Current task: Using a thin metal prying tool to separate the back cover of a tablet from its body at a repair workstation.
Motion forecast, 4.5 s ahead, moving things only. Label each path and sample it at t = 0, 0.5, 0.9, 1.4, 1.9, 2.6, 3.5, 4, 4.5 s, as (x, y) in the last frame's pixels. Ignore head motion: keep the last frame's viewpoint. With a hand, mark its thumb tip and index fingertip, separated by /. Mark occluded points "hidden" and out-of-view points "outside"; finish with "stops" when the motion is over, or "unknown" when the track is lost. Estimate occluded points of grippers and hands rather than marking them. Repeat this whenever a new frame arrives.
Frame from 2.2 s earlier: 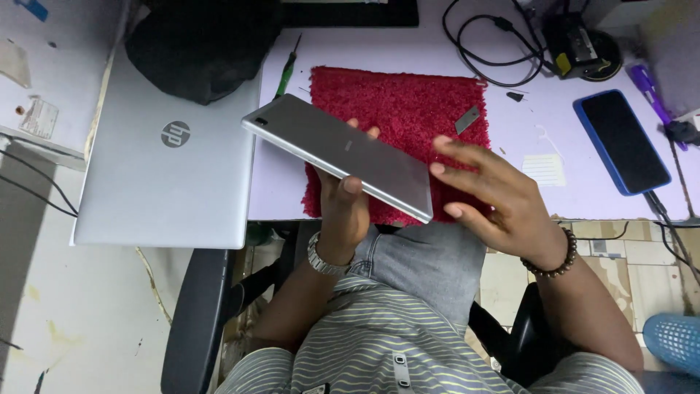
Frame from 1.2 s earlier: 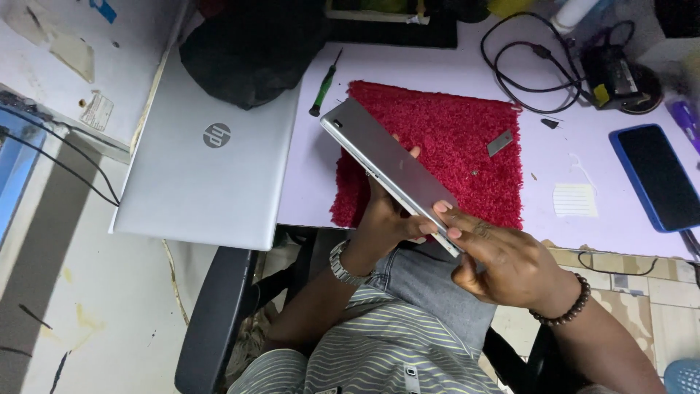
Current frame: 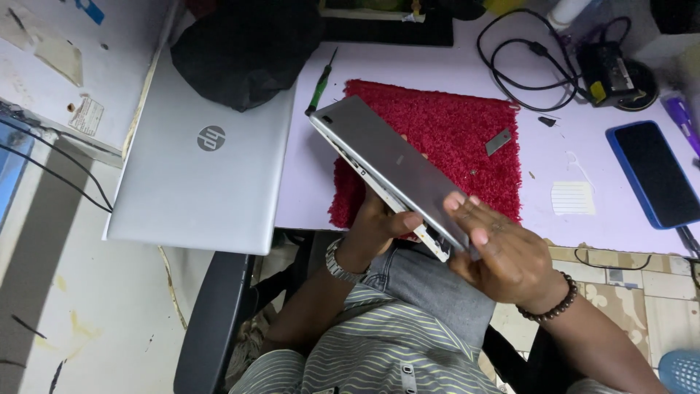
white-framed tablet body: (383, 186) (380, 192) (381, 193) (383, 195) (395, 192) (420, 185) (426, 178) (409, 181) (383, 178)
gray tablet back cover: (394, 170) (392, 174) (393, 173) (398, 177) (442, 163) (407, 192) (404, 180) (392, 180) (374, 169)
left hand: (421, 223)/(401, 155) (413, 235)/(404, 172) (411, 234)/(404, 173) (395, 228)/(397, 180) (405, 216)/(400, 172) (431, 199)/(359, 122) (510, 308)/(479, 248) (491, 293)/(426, 250) (368, 248)/(361, 239)
right hand: (449, 239)/(462, 222) (455, 227)/(432, 197) (459, 223)/(434, 195) (460, 222)/(438, 197) (479, 213)/(486, 210) (447, 231)/(441, 209) (467, 250)/(456, 209) (420, 257)/(430, 209) (394, 243)/(426, 174)

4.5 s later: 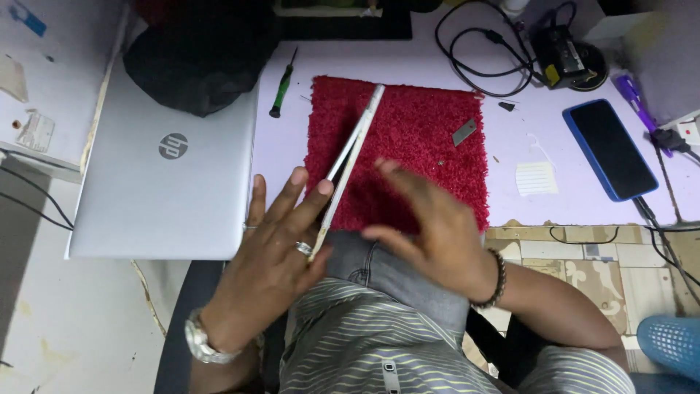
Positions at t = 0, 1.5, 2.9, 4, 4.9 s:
white-framed tablet body: (347, 173) (360, 195) stops
gray tablet back cover: (338, 165) (360, 183) (358, 174) stops
thin metal prying blade: (464, 131) hidden (445, 185) (448, 181) (466, 131)
left hand: (338, 244)/(329, 236) (369, 198)/(348, 191) (367, 187)/(348, 184) (362, 191)/(351, 191) (377, 194)/(351, 185)
right hand: (364, 237)/(388, 166) (467, 152)/(455, 136) (476, 182)/(449, 172) (482, 182)/(451, 176) (457, 134)/(465, 94)

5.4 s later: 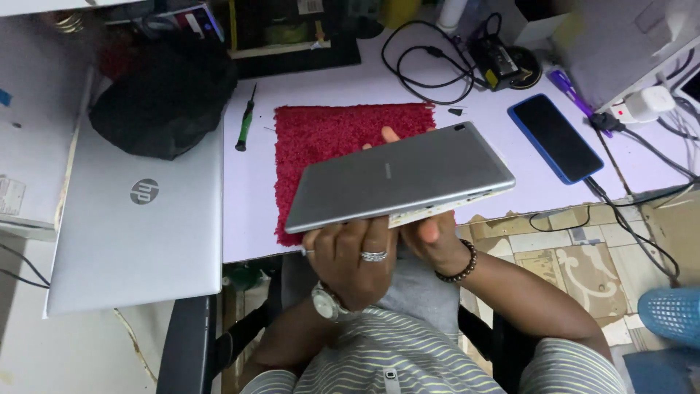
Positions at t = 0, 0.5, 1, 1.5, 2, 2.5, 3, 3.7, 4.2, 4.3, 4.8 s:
white-framed tablet body: (407, 208) (445, 192) (435, 193) (433, 191) (429, 191) (447, 191) (396, 171) (364, 172) (332, 195) (335, 197) (334, 186)
gray tablet back cover: (399, 177) (429, 174) (420, 182) (415, 178) (411, 176) (424, 175) (394, 163) (361, 166) (331, 186) (332, 189) (330, 177)
left hand: (379, 214)/(385, 212) (463, 254)/(466, 245) (420, 245)/(431, 233) (414, 220)/(423, 210) (408, 217)/(419, 206) (389, 258)/(401, 239) (366, 251)/(334, 218) (357, 216)/(319, 202) (295, 213)/(262, 218) (297, 216)/(264, 223) (307, 207)/(266, 207)
right hand: (420, 235)/(420, 141) (482, 167)/(409, 131) (469, 164)/(388, 149) (474, 150)/(397, 151) (470, 157)/(410, 159) (452, 195)/(411, 142) (332, 191)/(466, 142) (343, 211)/(435, 161) (366, 247)/(402, 193) (408, 204)/(405, 169) (418, 159)/(417, 156)

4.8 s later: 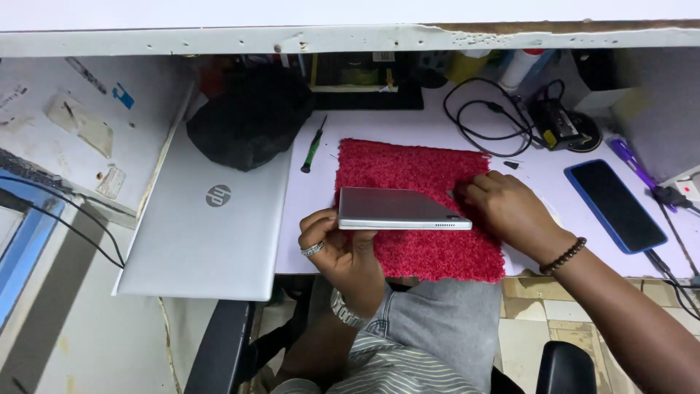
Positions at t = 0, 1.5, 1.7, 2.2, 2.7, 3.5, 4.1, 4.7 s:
white-framed tablet body: (399, 214) (385, 207) (380, 204) (374, 204) (380, 202) (386, 206) (395, 211) (392, 214)
gray tablet back cover: (397, 206) (384, 200) (380, 197) (374, 196) (381, 191) (378, 184) (386, 196) (363, 186)
left hand: (374, 230)/(333, 224) (361, 209)/(335, 208) (359, 209)/(334, 208) (358, 209)/(333, 207) (359, 205)/(333, 206) (357, 212)/(328, 208) (362, 221)/(327, 211) (360, 224)/(337, 206)
right hand: (469, 202)/(467, 200) (423, 232)/(400, 213) (425, 219)/(395, 202) (404, 229)/(392, 215) (402, 227)/(392, 202) (425, 187)/(398, 180) (452, 171)/(448, 162) (414, 195)/(397, 183)

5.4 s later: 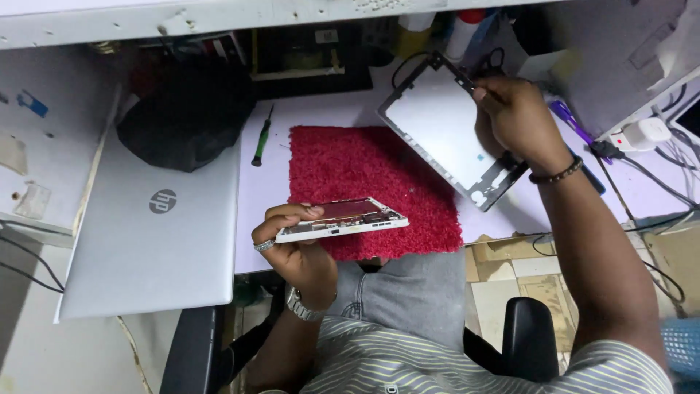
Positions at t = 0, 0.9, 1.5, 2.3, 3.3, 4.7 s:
white-framed tablet body: (341, 218) (330, 193) (358, 239) (350, 226) (354, 225) (357, 218)
gray tablet back cover: (454, 129) (468, 139) stops
left hand: (307, 239)/(293, 225) (288, 184)/(287, 189) (344, 186)/(347, 188) (339, 182)/(331, 182) (342, 189)/(329, 184) (320, 185)/(328, 183)
right hand: (473, 93)/(465, 89) (373, 226)/(376, 210) (366, 251)/(380, 253) (381, 210)/(378, 207) (388, 202)/(386, 206) (393, 192)/(390, 197)

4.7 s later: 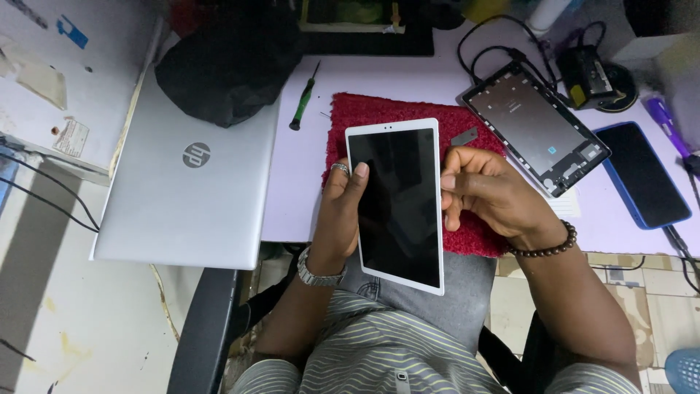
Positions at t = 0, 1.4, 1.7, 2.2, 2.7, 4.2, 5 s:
white-framed tablet body: (397, 204) (378, 222) (382, 220) (392, 218) (396, 215) (400, 179) (386, 174)
gray tablet back cover: (534, 128) (534, 128) (534, 128) (534, 128) (534, 128) (534, 128) (546, 105)
left hand: (362, 162)/(370, 160) (354, 166)/(363, 166) (358, 167)/(369, 164) (374, 165)/(380, 159) (371, 163)/(378, 158) (356, 168)/(354, 154) (369, 178)/(357, 143)
right hand: (443, 181)/(438, 186) (423, 229)/(418, 219) (432, 219)/(426, 210) (439, 217)/(433, 210) (442, 204)/(437, 201) (421, 179)/(419, 155) (569, 120)/(608, 131)

